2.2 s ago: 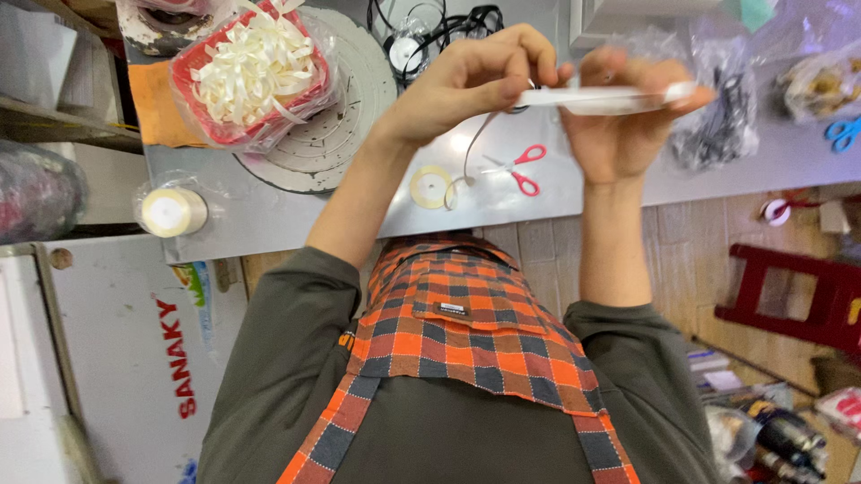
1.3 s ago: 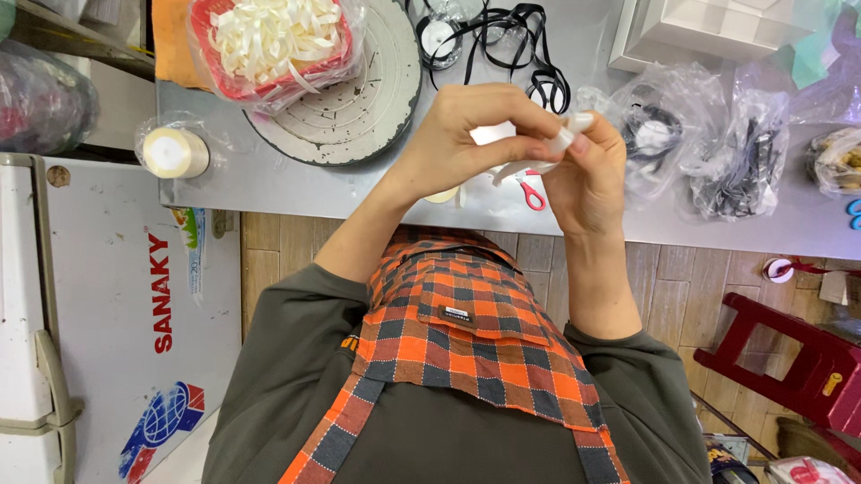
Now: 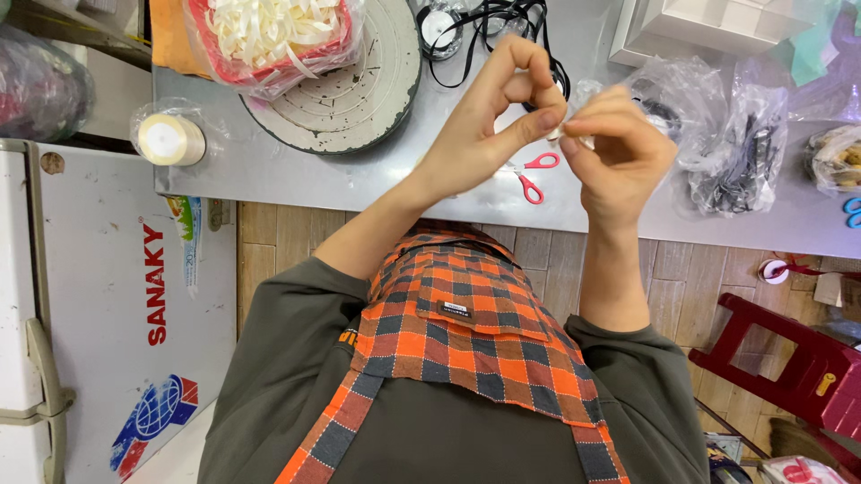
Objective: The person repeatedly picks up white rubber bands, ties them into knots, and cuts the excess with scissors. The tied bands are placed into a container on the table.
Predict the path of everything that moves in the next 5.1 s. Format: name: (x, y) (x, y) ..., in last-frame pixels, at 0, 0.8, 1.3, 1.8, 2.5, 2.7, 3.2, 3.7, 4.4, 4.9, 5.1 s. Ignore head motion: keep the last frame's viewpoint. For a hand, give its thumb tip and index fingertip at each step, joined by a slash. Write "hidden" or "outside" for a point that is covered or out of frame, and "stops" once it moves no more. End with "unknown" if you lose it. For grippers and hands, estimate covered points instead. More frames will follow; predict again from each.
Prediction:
white ribbon bow: (562, 132) (553, 113) (554, 129) (537, 127) (528, 121) (529, 117) (550, 129) (564, 143) (577, 134) (590, 137) (577, 149)
left hand: (555, 122)/(541, 88) (524, 90)/(512, 93) (546, 144)/(548, 70) (555, 149)/(531, 62) (538, 137)/(520, 60) (537, 133)/(513, 48) (539, 141)/(506, 49) (535, 164)/(535, 79) (546, 156)/(542, 95) (549, 142)/(573, 103) (554, 137)/(567, 117)
right hand: (563, 140)/(573, 127) (613, 126)/(622, 120) (614, 115)/(621, 115) (600, 121)/(610, 122) (540, 137)/(552, 121) (545, 138)/(551, 126) (538, 167)/(553, 164) (551, 147)/(566, 140) (563, 141)/(571, 131) (583, 145)/(592, 135) (558, 134)/(582, 142)

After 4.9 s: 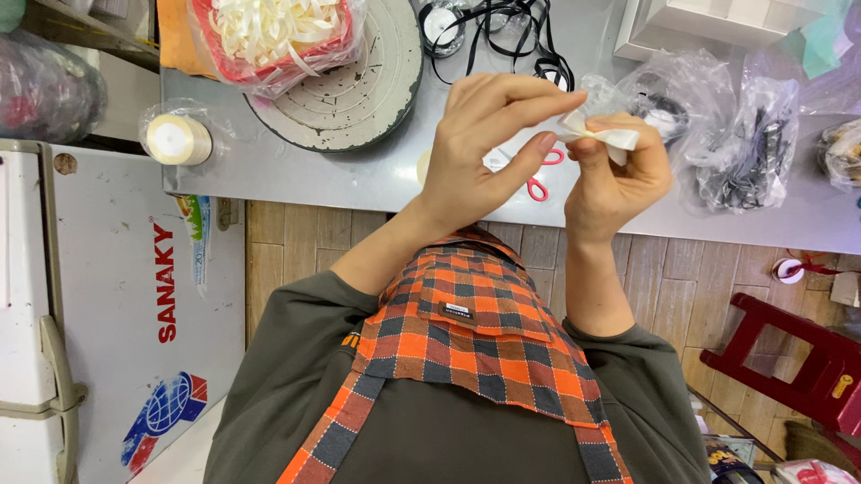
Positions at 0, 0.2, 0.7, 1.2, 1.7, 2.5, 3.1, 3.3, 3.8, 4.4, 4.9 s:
white ribbon bow: (592, 133) (578, 146) (573, 126) (576, 119) (570, 122) (577, 117) (582, 121) (569, 114) (570, 123) (548, 122) (556, 131)
left hand: (548, 138)/(572, 98) (554, 133)/(566, 113) (559, 113)/(548, 95) (555, 111)/(559, 98) (549, 116)/(551, 96) (551, 102)/(540, 92) (557, 135)/(565, 83) (549, 119)/(568, 93) (550, 111)/(537, 104) (527, 112)/(509, 117) (533, 116)/(511, 113)
right hand: (585, 141)/(594, 132) (559, 131)/(583, 138) (568, 145)/(601, 109) (594, 119)/(604, 94) (582, 111)/(585, 96) (611, 114)/(629, 129) (603, 95)/(634, 97) (587, 101)/(602, 98) (586, 106)/(608, 103) (569, 118)/(606, 139) (586, 129)/(608, 168)

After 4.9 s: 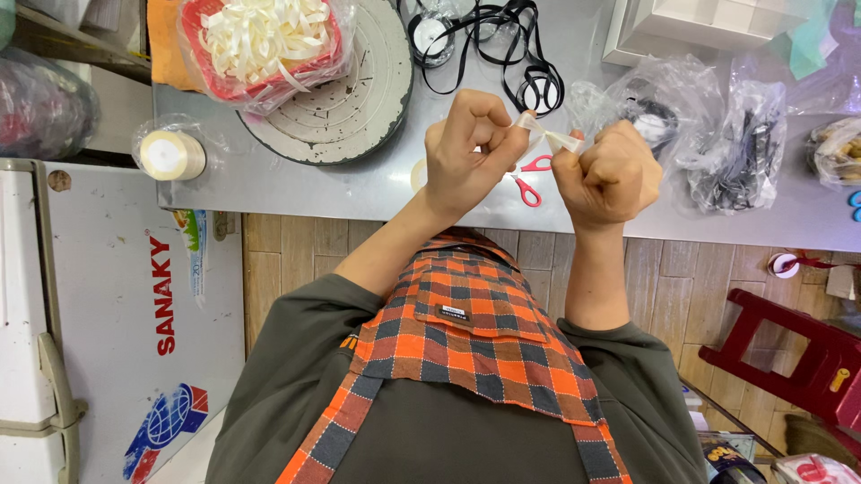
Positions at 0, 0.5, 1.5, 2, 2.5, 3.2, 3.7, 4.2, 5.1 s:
white ribbon bow: (545, 133) (549, 134) (550, 113) (555, 107) (523, 94) (518, 60) (530, 71) (532, 76) (456, 44)
red-handled scissors: (526, 177) (526, 177) (526, 177) (526, 177) (526, 177) (540, 160) (517, 164) (522, 165) (525, 160)
left hand: (521, 119)/(500, 117) (528, 147)/(514, 93) (533, 145)/(513, 94) (543, 162)/(524, 106) (511, 143)/(520, 120) (512, 118)/(524, 74) (517, 138)/(532, 82) (516, 142)/(532, 87) (460, 107)/(462, 49)
right hand: (575, 131)/(597, 169) (566, 119)/(595, 136) (554, 124)/(570, 125) (554, 118)/(577, 119) (538, 147)/(540, 126) (550, 169)/(550, 142) (545, 200)/(534, 155) (548, 201)/(537, 163) (538, 183)/(542, 161)

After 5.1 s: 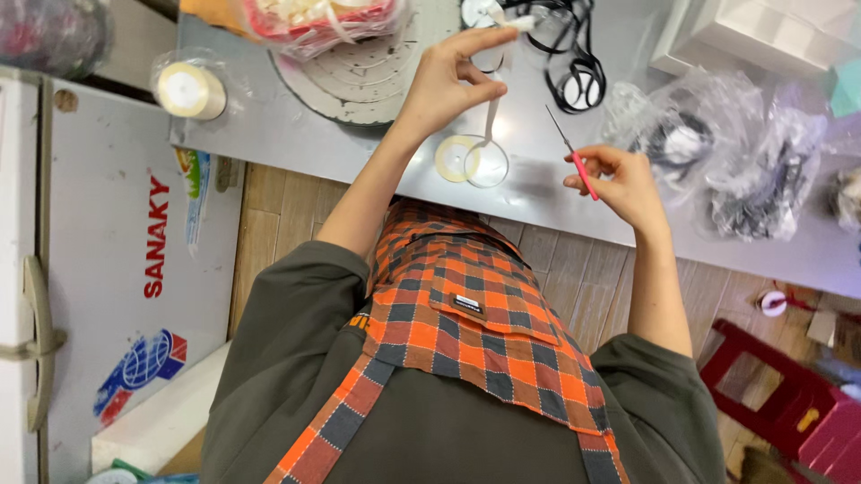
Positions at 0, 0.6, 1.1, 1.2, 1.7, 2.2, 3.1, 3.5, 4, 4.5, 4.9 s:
white ribbon strip: (490, 124) (448, 105) (526, 133) (543, 119) (540, 108) (571, 106) (595, 85) (601, 101) (587, 105) (579, 117) (571, 136)
red-handled scissors: (576, 159) (542, 168) (526, 173) stops
left hand: (500, 92)/(514, 30) (459, 91)/(440, 49) (545, 105)/(548, 50) (551, 85)/(544, 28) (531, 109)/(529, 109) (544, 94)/(554, 81) (573, 94)/(595, 80) (574, 119)/(594, 100) (568, 125)/(590, 96) (560, 140)/(582, 112) (558, 128)/(547, 85)
right hand: (565, 183)/(572, 161) (556, 183)/(573, 148) (542, 130)/(548, 117) (557, 105)/(560, 111) (601, 97)/(613, 63) (601, 113)/(589, 120) (617, 102)/(624, 84) (617, 98)/(611, 91) (589, 110)/(582, 105) (590, 122)/(580, 110) (605, 132)/(587, 130)

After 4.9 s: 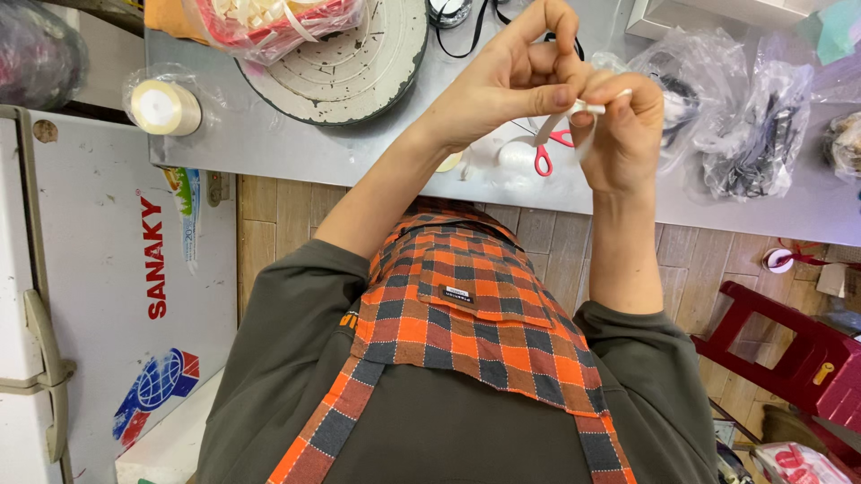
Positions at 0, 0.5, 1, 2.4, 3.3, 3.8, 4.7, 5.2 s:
white ribbon strip: (584, 108) (611, 105) (596, 87) (590, 96) (616, 97) (606, 107) (592, 104) (593, 103)
left hand: (572, 99)/(556, 58) (589, 123)/(569, 77) (565, 73)/(563, 69) (571, 105)/(571, 56) (572, 103)/(604, 48) (576, 93)/(608, 69) (590, 78)/(594, 69) (577, 73)/(591, 54)
right hand: (617, 101)/(598, 101) (610, 98)/(646, 95) (620, 115)/(638, 106) (580, 103)/(588, 99) (602, 103)/(616, 107) (584, 105)/(606, 110) (581, 98)/(603, 118) (583, 105)/(597, 113)

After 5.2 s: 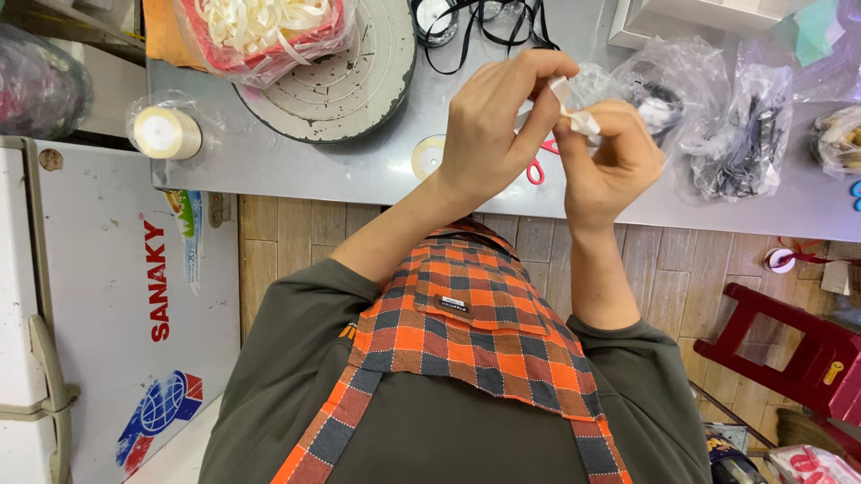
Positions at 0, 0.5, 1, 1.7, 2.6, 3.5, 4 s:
white ribbon strip: (570, 113) (567, 114) (563, 131) (572, 137) (576, 139) (580, 140) (570, 136)
left hand: (552, 86)/(563, 68) (548, 93)/(562, 71) (546, 107)/(567, 92) (547, 120)/(567, 96) (548, 144)/(556, 82) (566, 135)/(563, 119) (547, 126)/(532, 132)
right hand: (562, 115)/(576, 122) (562, 125)/(573, 130) (579, 135)/(586, 121) (582, 123)/(589, 115) (606, 119)/(624, 132) (588, 124)/(610, 125) (597, 136)/(618, 146)

